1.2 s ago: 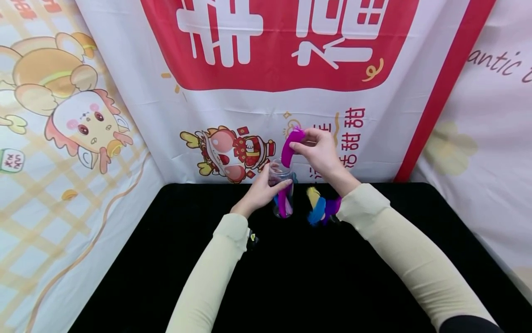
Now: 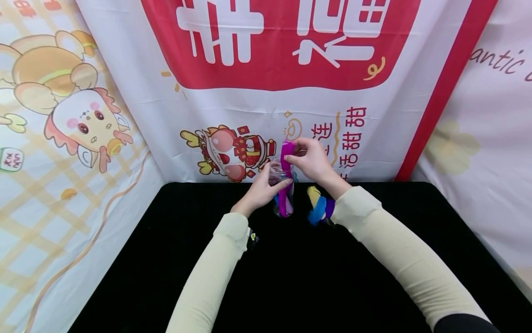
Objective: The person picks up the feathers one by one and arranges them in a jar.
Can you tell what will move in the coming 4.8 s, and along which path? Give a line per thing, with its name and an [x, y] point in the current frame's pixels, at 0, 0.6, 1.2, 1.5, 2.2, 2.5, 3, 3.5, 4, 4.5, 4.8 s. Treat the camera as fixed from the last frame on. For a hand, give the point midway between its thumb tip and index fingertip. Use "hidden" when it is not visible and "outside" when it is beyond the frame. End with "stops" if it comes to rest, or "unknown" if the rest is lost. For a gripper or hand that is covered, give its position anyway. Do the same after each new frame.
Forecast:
smooth magenta feather: [286, 160] [286, 200] stops
right hand: [282, 154] [281, 155] [284, 157] [286, 159] [299, 166] [303, 171] [305, 181] [306, 195] [308, 202] [311, 205] [315, 209]

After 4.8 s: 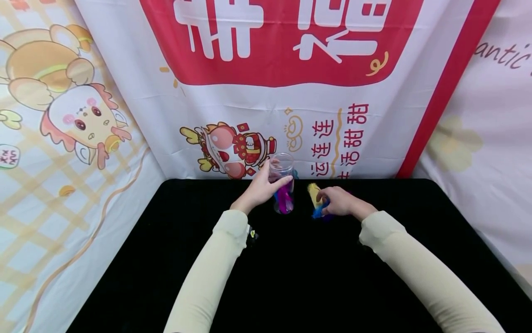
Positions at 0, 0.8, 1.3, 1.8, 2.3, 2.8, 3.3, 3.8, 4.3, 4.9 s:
light blue feather: [319, 209] [317, 206] [324, 194] [325, 192] [326, 190] [326, 186] [325, 183] [323, 179] [322, 175] [318, 170]
right hand: [315, 207] [316, 208] [318, 192] [321, 187] [321, 185] [320, 182] [319, 179] [318, 174] [318, 169] [315, 165]

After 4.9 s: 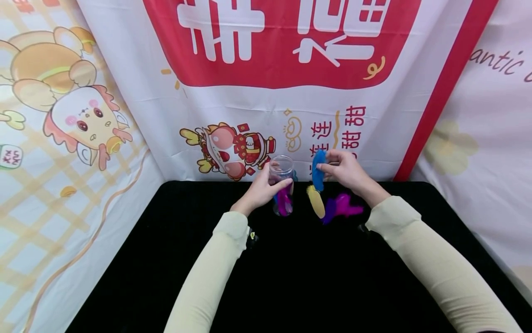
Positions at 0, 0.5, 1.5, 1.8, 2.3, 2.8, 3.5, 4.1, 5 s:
light blue feather: [318, 171] [315, 164] [303, 152] [296, 149] [287, 149] [284, 157] [281, 199] stops
right hand: [314, 166] [310, 160] [300, 145] [293, 142] [284, 144] [280, 154] [280, 158] [282, 160] [301, 164]

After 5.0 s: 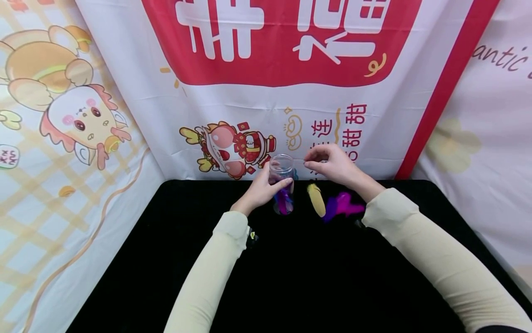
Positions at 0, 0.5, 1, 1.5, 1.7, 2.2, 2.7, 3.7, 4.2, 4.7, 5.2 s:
fluffy magenta feather: [351, 209] [351, 209] [351, 209] [351, 209] [351, 209] [351, 209] [351, 209] [347, 206] [343, 201] [340, 198] [340, 194]
right hand: [301, 163] [314, 168] [327, 175] [340, 183] [345, 187] [351, 194] [358, 200] [352, 198] [344, 199] [340, 196] [344, 188]

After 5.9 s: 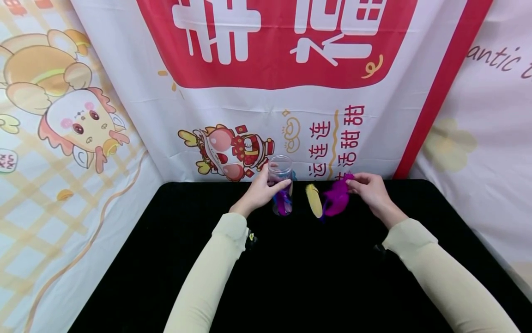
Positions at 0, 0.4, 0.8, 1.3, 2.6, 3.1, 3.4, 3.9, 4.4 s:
fluffy magenta feather: [339, 188] [338, 184] [335, 180] [328, 166] [305, 152] [296, 146] [288, 145] [285, 153] [283, 163]
right hand: [342, 180] [340, 176] [338, 170] [330, 158] [306, 146] [296, 139] [289, 136] [283, 144] [280, 153]

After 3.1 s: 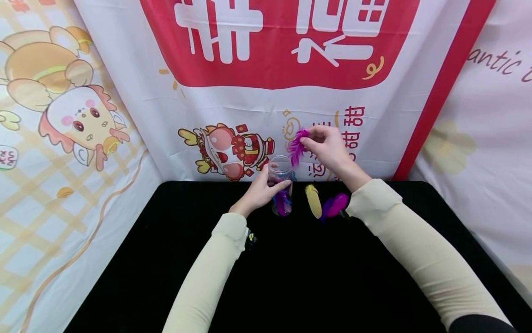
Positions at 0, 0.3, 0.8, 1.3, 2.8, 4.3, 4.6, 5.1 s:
fluffy magenta feather: [297, 146] [288, 145] [285, 153] [283, 163] [279, 172] [283, 189] stops
right hand: [297, 139] [289, 136] [284, 144] [281, 153] [277, 162] [296, 164] [302, 166] [310, 172]

